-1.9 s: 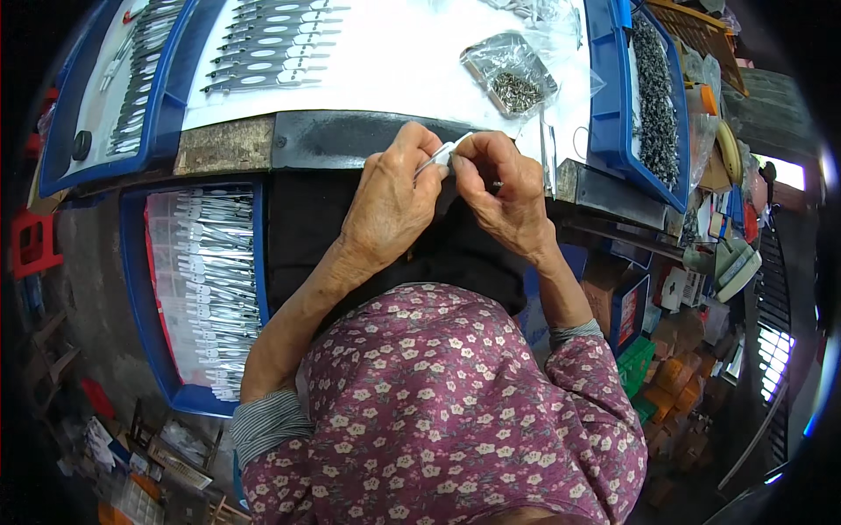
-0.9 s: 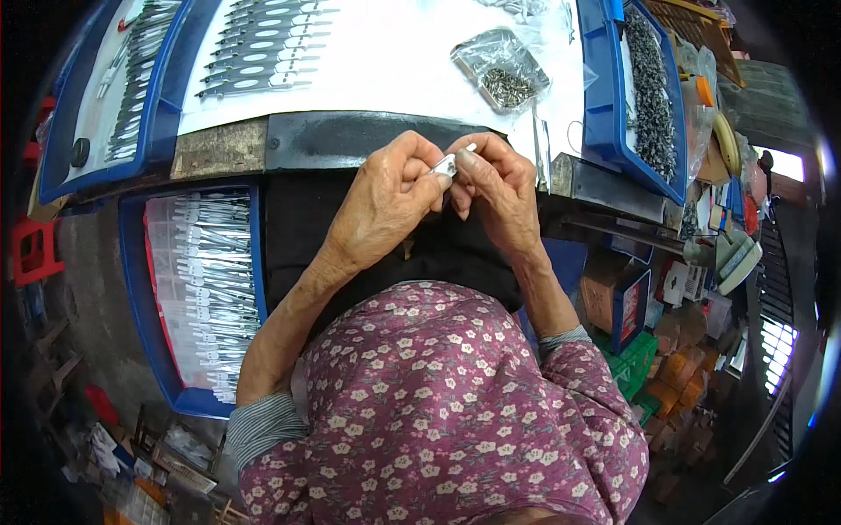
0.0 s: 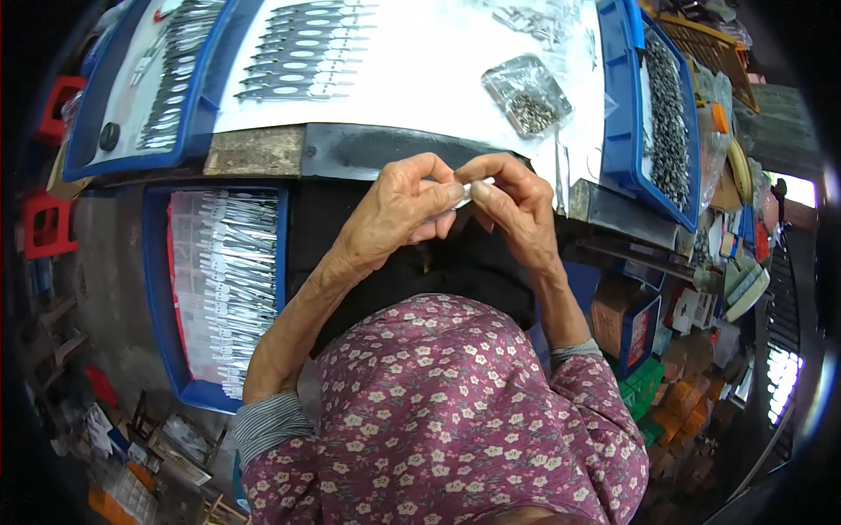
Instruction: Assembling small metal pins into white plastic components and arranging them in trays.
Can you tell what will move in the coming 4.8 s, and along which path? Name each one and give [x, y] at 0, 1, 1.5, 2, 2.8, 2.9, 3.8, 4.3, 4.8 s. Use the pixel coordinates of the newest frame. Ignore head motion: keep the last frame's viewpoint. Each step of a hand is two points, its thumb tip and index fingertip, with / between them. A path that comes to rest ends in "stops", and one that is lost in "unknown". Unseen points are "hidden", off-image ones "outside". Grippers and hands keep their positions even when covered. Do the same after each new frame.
metal compass with white plastic head: [455, 202] [365, 8] outside outside stops
left hand: [461, 182]/[456, 191] [315, 73]/[326, 66] [387, 115]/[389, 106] [388, 118]/[390, 111] [348, 101]/[353, 91] [295, 79]/[301, 66] [179, 97]/[190, 72] [186, 87]/[194, 57] [186, 86]/[190, 63]
right hand: [476, 188]/[463, 180] [421, 26]/[429, 18] outside [374, 1]/outside [389, 1]/outside outside [516, 104]/[503, 70] [642, 116]/[639, 103] [625, 113]/[627, 108]

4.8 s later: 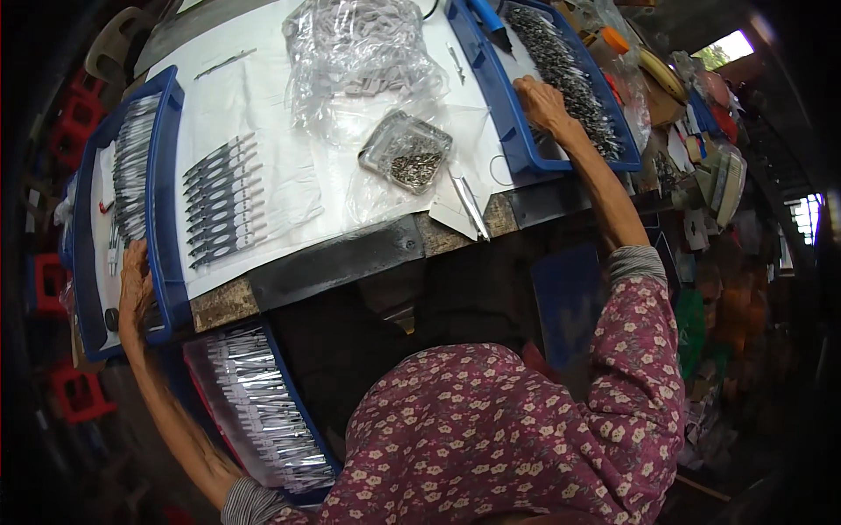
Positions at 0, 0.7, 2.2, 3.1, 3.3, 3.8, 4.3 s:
pointed metal compass leg: hidden hidden [134, 249] [350, 273] [368, 282] [378, 289] [380, 295]
metal compass leg with clamp tip: hidden hidden [479, 138] [383, 263] [383, 272] [387, 287] [388, 294]
left hand: [152, 260]/[147, 239] [134, 262]/[130, 253] [105, 253]/[110, 247] [352, 252]/[356, 232] [365, 257]/[362, 244] [372, 260]/[372, 254] [372, 262]/[374, 258]
right hand: [522, 97]/[521, 92] [541, 91]/[533, 81] [478, 142]/[469, 129] [380, 273]/[380, 262] [379, 277]/[375, 237] [380, 284]/[370, 231] [379, 286]/[370, 238]

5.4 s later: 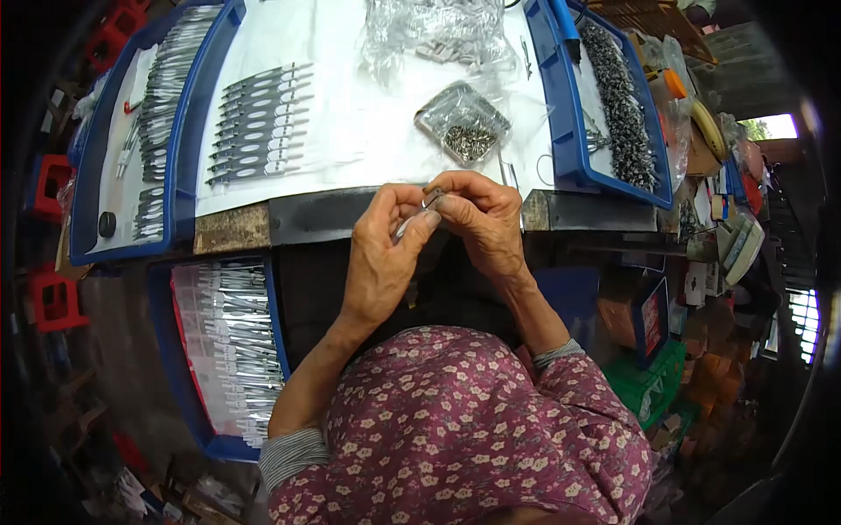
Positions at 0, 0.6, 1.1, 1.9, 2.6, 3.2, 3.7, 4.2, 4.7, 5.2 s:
pointed metal compass leg: [406, 226] [418, 215] [405, 219] [387, 217] [395, 234] [398, 269] [405, 321] hidden hidden hidden
metal compass leg with clamp tip: [413, 220] [424, 216] [410, 220] [392, 218] [399, 235] [401, 271] [408, 323] hidden hidden hidden
white plastic compass head: hidden hidden hidden [428, 154] [434, 216] [421, 262] [425, 316] [434, 355] stops
left hand: [433, 214]/[427, 203] [429, 218]/[421, 208] [414, 223]/[406, 211] [399, 217]/[391, 207] [405, 241]/[394, 228] [408, 274]/[400, 261] [409, 324]/[408, 313] [423, 360]/[419, 349] [428, 363]/[421, 353] [432, 359]/[422, 348]
right hand: [439, 203]/[433, 190] [443, 71]/[443, 72] [430, 62]/[438, 58] [430, 157]/[427, 141] [436, 231]/[425, 209] [432, 270]/[422, 250] [434, 326]/[428, 309] [440, 363]/[437, 349] [443, 366]/[443, 353] [441, 360]/[436, 347]

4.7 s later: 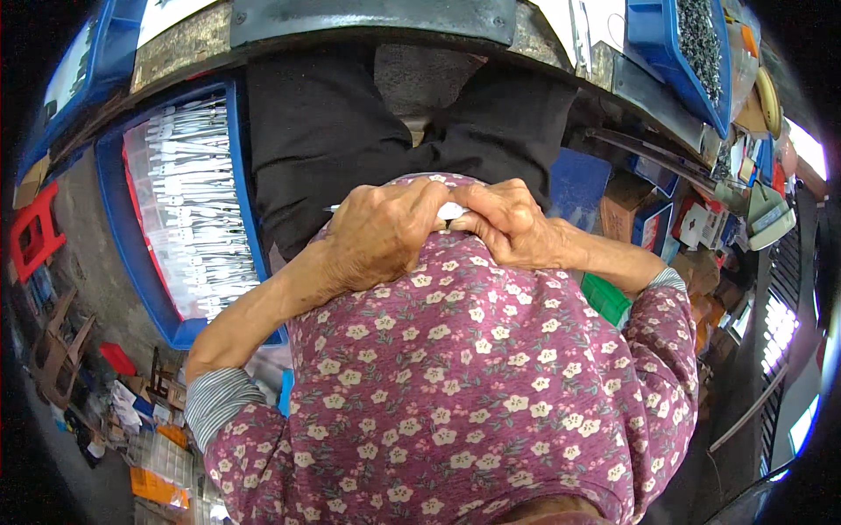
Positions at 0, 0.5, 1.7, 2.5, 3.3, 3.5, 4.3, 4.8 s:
white plastic compass head: [451, 210] [452, 204] [463, 195] [469, 85] [471, 18] outside outside outside
left hand: [437, 219]/[431, 204] [444, 215]/[433, 197] [439, 196]/[436, 191] [454, 101]/[443, 83] [463, 40]/[453, 27] [467, 15]/[461, 7] outside [480, 8]/outside
right hand: [457, 226]/[459, 209] [457, 218]/[452, 199] [461, 209]/[458, 184] outside outside outside outside outside

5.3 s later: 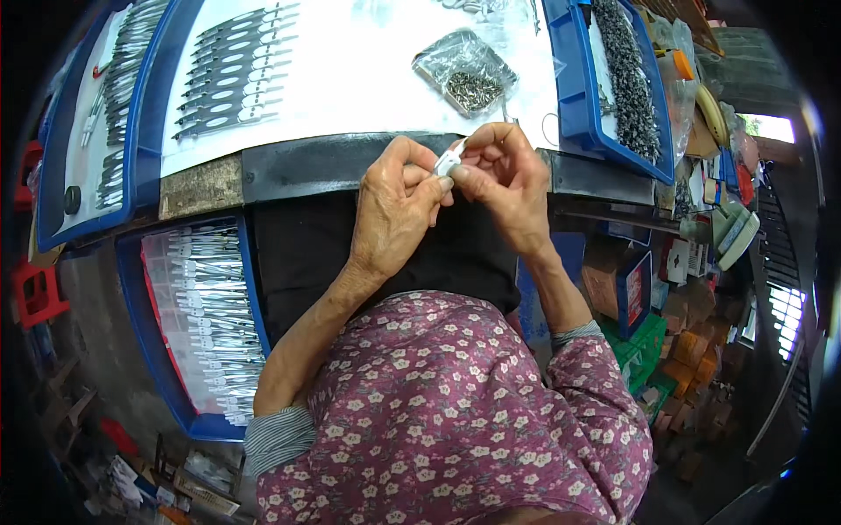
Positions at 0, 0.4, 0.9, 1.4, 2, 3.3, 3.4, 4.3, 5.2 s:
pointed metal compass leg: [415, 188] [413, 195] [411, 204] [411, 206] [417, 213] hidden hidden [425, 178] [427, 195]
white plastic compass head: [448, 160] [443, 161] [442, 167] [443, 174] [446, 177] [438, 167] [436, 167] [435, 169] [446, 183]
small metal pin: hidden hidden hidden hidden hidden [471, 104] [457, 131] [437, 178] [445, 192]
left hand: [447, 177]/[438, 172] [437, 177]/[431, 171] [437, 163]/[431, 173] [435, 163]/[435, 179] [435, 177]/[432, 188] [436, 178]/[429, 178] [434, 179]/[427, 176] [425, 184]/[421, 169] [429, 196]/[431, 183]
right hand: [457, 169]/[472, 141] [461, 156]/[445, 142] [458, 157]/[442, 154] [454, 160]/[439, 160] [477, 103]/[473, 98] [481, 100]/[477, 97] [468, 124]/[465, 118] [446, 177]/[439, 147] [452, 193]/[460, 149]

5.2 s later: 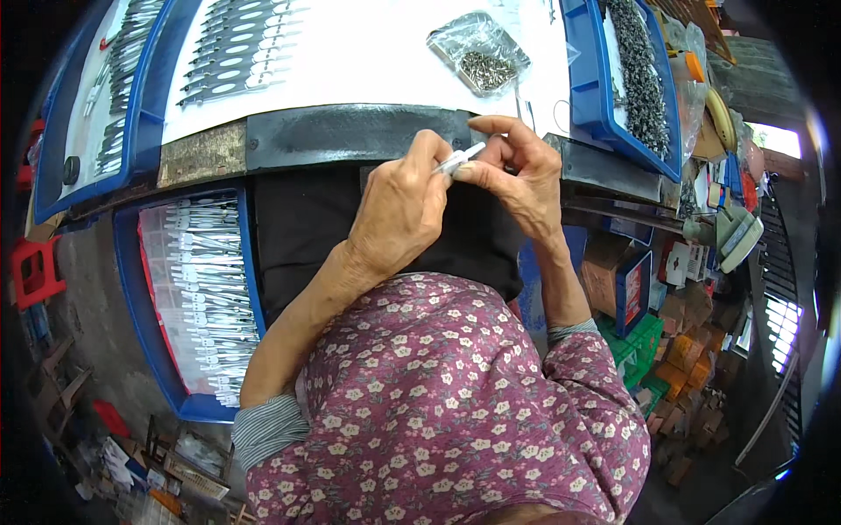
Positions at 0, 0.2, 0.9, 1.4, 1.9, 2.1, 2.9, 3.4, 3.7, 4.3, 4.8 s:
pointed metal compass leg: [436, 171] [442, 177] [440, 199] [441, 203] [378, 106] [357, 75] outside outside outside stops
metal compass leg with clamp tip: hidden hidden [444, 200] [444, 206] [383, 109] [362, 79] outside outside outside stops
white plastic compass head: [456, 160] [462, 167] [463, 174] [466, 178] [447, 169] [419, 175] outside outside outside outside outside
left hand: [438, 172]/[441, 159] [454, 179]/[452, 169] [457, 165]/[455, 176] [459, 169]/[458, 186] [439, 166]/[439, 167] [426, 169]/[423, 159] [205, 123]/[215, 105] [276, 127]/[282, 120] [287, 128]/[292, 121] [287, 130]/[293, 120] [109, 81]/[114, 70]
right hand: [462, 170]/[471, 126] [467, 166]/[464, 140] [471, 160]/[462, 159] [472, 162]/[461, 166] [454, 179]/[443, 156] [439, 183]/[430, 155] outside outside outside outside outside

